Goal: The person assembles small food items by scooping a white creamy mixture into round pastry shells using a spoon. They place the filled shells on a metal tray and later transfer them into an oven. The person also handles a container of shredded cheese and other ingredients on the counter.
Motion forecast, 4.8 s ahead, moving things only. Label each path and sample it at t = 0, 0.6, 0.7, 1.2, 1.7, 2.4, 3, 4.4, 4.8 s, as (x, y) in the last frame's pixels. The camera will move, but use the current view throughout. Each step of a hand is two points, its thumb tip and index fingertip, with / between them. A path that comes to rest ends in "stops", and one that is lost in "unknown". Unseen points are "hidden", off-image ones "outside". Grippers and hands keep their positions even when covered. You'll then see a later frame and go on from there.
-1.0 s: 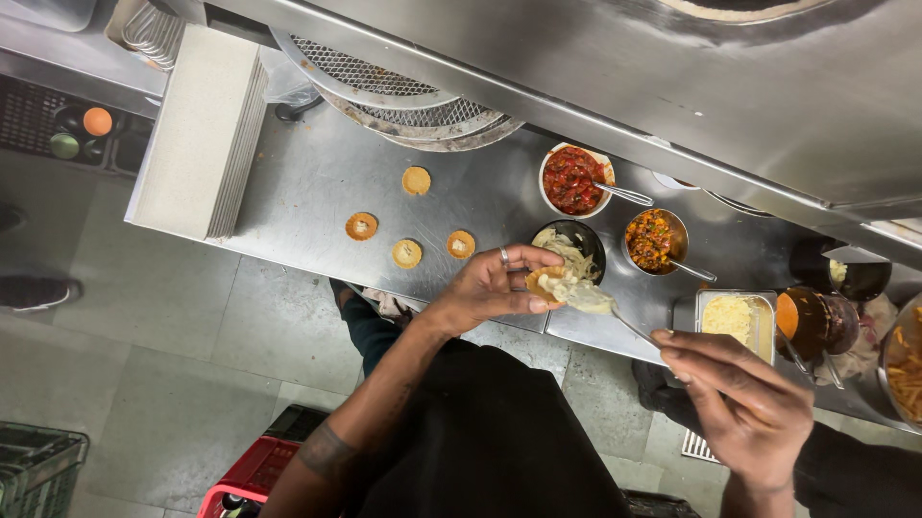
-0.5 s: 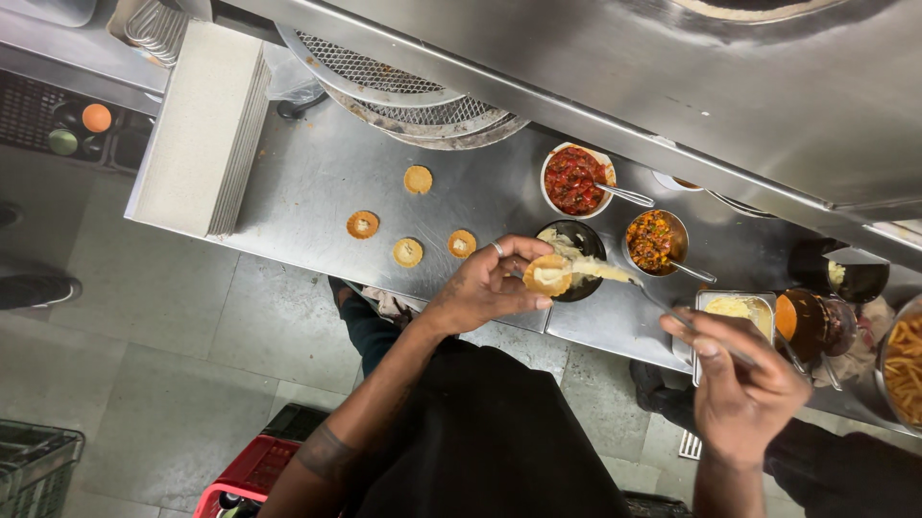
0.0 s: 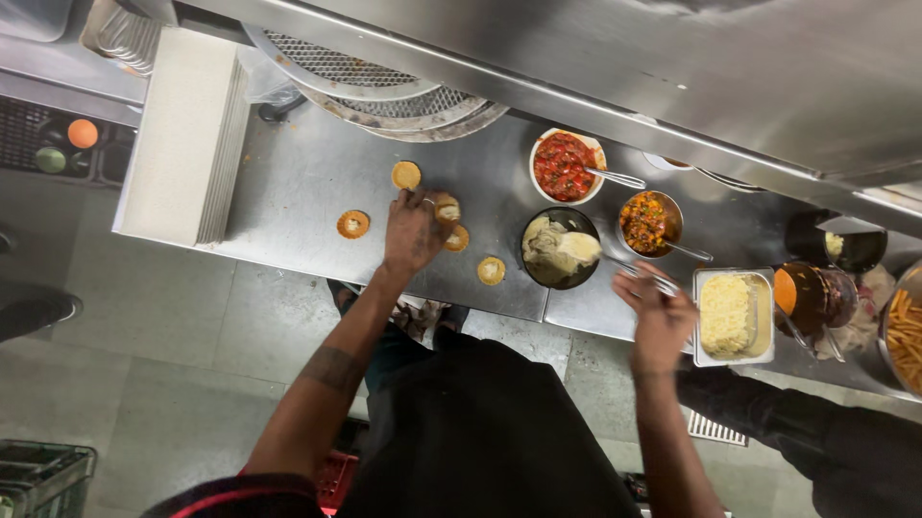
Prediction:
metal spoon: (611, 259) (574, 255) (570, 253) (596, 252) (594, 251) (584, 238) (585, 235) (583, 253) (610, 267)
round pastry shell: (406, 176) (406, 176) (406, 176) (406, 176) (406, 176) (407, 170) (414, 169) (481, 250) (520, 272)
left hand: (449, 228)/(443, 200) (521, 268)/(509, 248) (526, 270)/(514, 250) (480, 240)/(476, 233) (426, 198)/(406, 163) (408, 189)/(397, 151) (423, 186)/(406, 160) (484, 264)/(481, 230) (515, 292)/(518, 253)
right hand: (644, 273)/(638, 265) (576, 248)/(577, 243) (573, 248)/(574, 243) (636, 259)/(626, 256) (632, 261)/(622, 255) (602, 241)/(597, 235) (617, 236)/(607, 234) (616, 256)/(607, 254) (659, 274)/(646, 268)

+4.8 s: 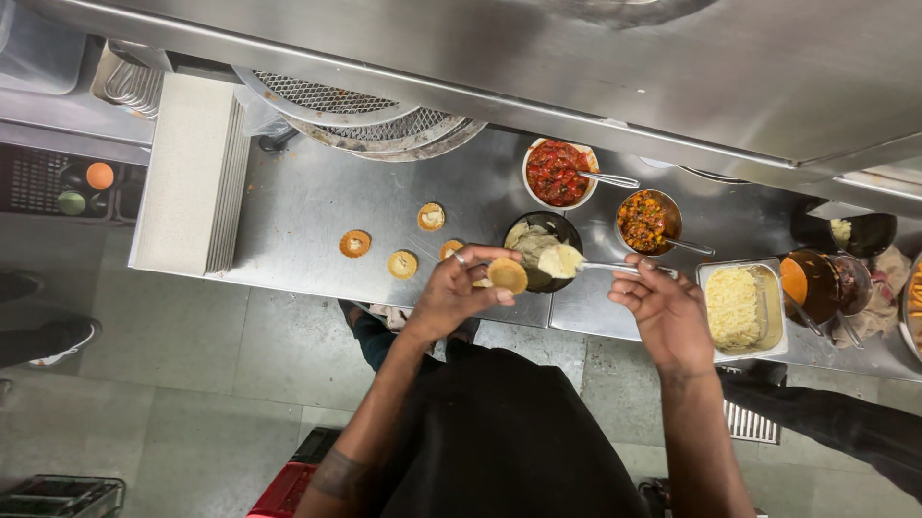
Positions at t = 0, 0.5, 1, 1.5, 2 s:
metal spoon: (599, 265) (600, 288) (550, 318) (572, 321) (590, 326)
round pastry shell: (507, 275) (524, 293) (511, 278) (509, 283) (519, 292)
left hand: (505, 295)/(506, 256) (522, 317)/(527, 267) (504, 290)/(523, 257) (486, 270)/(538, 267) (492, 269)/(543, 286)
right hand: (648, 268)/(635, 263) (645, 292)/(633, 280) (577, 368)/(578, 353) (610, 371)/(609, 351) (643, 376)/(640, 356)

